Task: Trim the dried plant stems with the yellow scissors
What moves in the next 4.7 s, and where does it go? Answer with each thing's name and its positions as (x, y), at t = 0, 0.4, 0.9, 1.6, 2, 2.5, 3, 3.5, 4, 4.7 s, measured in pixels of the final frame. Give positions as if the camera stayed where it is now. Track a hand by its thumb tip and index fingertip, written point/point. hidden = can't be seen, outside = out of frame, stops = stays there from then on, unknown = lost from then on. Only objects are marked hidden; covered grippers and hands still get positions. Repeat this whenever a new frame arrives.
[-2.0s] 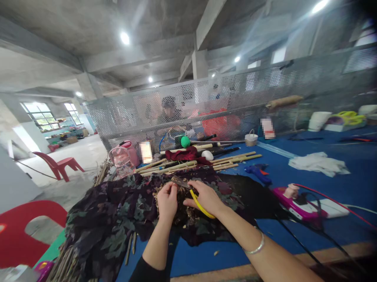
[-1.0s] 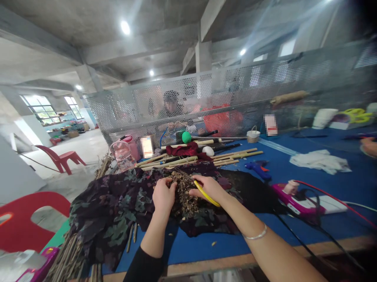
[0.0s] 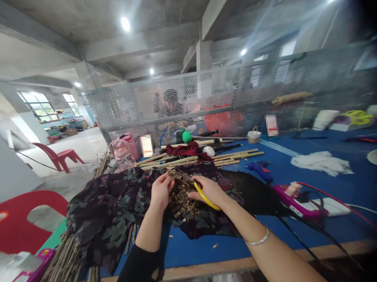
small dried plant stem pieces: (171, 175) (178, 180) (176, 177) (174, 178) (170, 174) (173, 174) (176, 176) (176, 175) (178, 177) (174, 174)
left hand: (172, 176)/(172, 173) (183, 181)/(182, 181) (177, 174)/(176, 176) (176, 176)/(170, 174) (169, 172)/(164, 174) (173, 174)/(170, 172) (180, 176)/(177, 174) (178, 176)/(173, 173) (179, 176)/(176, 175) (175, 176)/(172, 172)
right hand: (190, 194)/(191, 179) (188, 195)/(188, 180) (186, 196)/(191, 182) (193, 189)/(190, 180) (197, 182)/(195, 174) (188, 191)/(191, 176) (186, 195)/(188, 178) (187, 191)/(189, 181) stops

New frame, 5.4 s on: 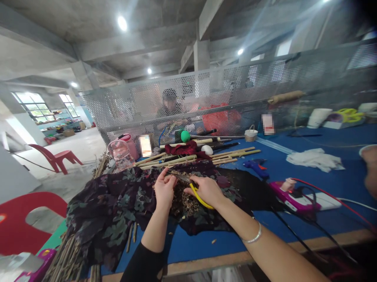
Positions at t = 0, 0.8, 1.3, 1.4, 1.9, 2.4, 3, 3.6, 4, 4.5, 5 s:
yellow-handled scissors: (193, 189) (194, 188) (200, 184) (201, 182) (208, 173) (209, 173) (207, 174) (195, 186) (195, 187) (195, 185) (204, 176)
left hand: (176, 175)/(168, 168) (176, 179)/(163, 167) (170, 178)/(171, 173) (175, 178)/(174, 172) (192, 189)/(196, 189) (213, 206)/(214, 200) (198, 185)/(201, 186) (181, 175)/(180, 175) (181, 175)/(182, 178) (176, 176)/(175, 177) (185, 187)/(185, 184)
right hand: (186, 190)/(190, 182) (191, 189)/(192, 182) (193, 190)/(194, 179) (195, 185)/(195, 176) (199, 172)/(201, 168) (200, 170)/(202, 167) (198, 173)/(200, 168) (187, 192)/(188, 178) (188, 189)/(188, 177) (189, 187)/(190, 179) (197, 176)/(198, 169)

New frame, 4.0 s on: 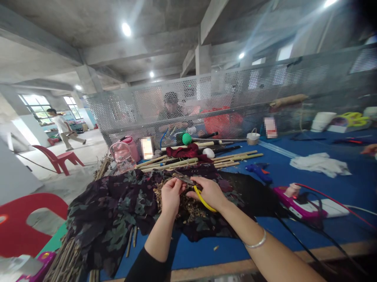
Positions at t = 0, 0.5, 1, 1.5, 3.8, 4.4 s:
yellow-handled scissors: (196, 190) (197, 189) (206, 179) (207, 179) (195, 190) (193, 191)
left hand: (182, 179)/(183, 181) (177, 179)/(176, 181) (186, 190)/(187, 187) (187, 188)/(189, 180) unknown
right hand: (189, 192)/(189, 180) (190, 191)/(191, 182) (198, 179)/(200, 172) (199, 178)/(200, 171) (187, 193)/(189, 179) (185, 194)/(189, 180)

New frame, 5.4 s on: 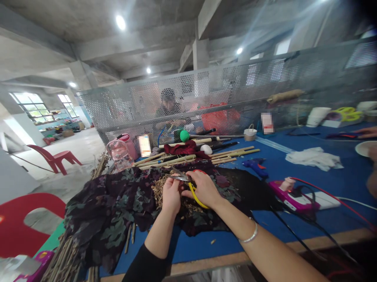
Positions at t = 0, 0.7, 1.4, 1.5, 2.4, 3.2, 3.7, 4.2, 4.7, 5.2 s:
yellow-handled scissors: (191, 186) (191, 186) (190, 186) (191, 187) (204, 172) (207, 171) (204, 173) (200, 177) (196, 181) (197, 181)
left hand: (180, 176)/(179, 177) (181, 179)/(179, 181) (179, 177)/(181, 177) (178, 177)/(180, 177) (181, 181)/(181, 179) (192, 182)/(195, 179) (186, 196)/(187, 179) (179, 184)/(184, 178) (171, 180)/(177, 174) (173, 182)/(176, 176)
right hand: (183, 191)/(187, 176) (183, 190)/(187, 175) (182, 192)/(186, 177) (183, 190)/(186, 177) (199, 172)/(203, 164) (202, 170)/(205, 162) (199, 172)/(202, 164) (195, 177)/(196, 169) (191, 182)/(192, 173) (191, 182)/(193, 173)

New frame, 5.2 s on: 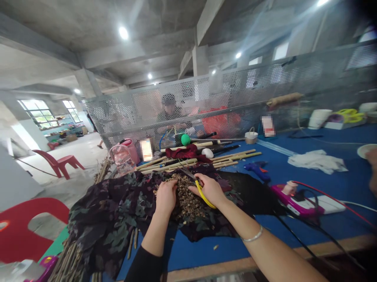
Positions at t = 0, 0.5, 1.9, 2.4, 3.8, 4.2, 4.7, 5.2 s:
yellow-handled scissors: (198, 186) (197, 186) (192, 193) stops
left hand: (175, 186)/(177, 181) (173, 187)/(175, 183) (176, 182)/(174, 180) (178, 185)/(177, 181) (177, 183)/(169, 184) stops
right hand: (192, 186)/(194, 177) (190, 189)/(193, 177) (184, 196)/(188, 187) (184, 197)/(188, 188) (183, 198)/(187, 183) (184, 198)/(188, 186) (183, 198)/(187, 185) (184, 196)/(190, 189)

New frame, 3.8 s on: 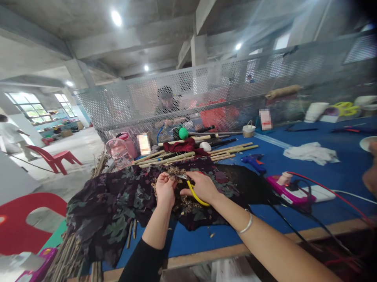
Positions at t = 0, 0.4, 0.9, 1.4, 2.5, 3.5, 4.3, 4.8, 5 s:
right hand: (181, 190)/(185, 175) (182, 190)/(186, 179) (181, 190)/(185, 178) (182, 188)/(188, 181) (182, 190)/(186, 178) (183, 190)/(188, 183) (181, 194)/(186, 180) (182, 194)/(188, 183) (182, 193)/(188, 183)

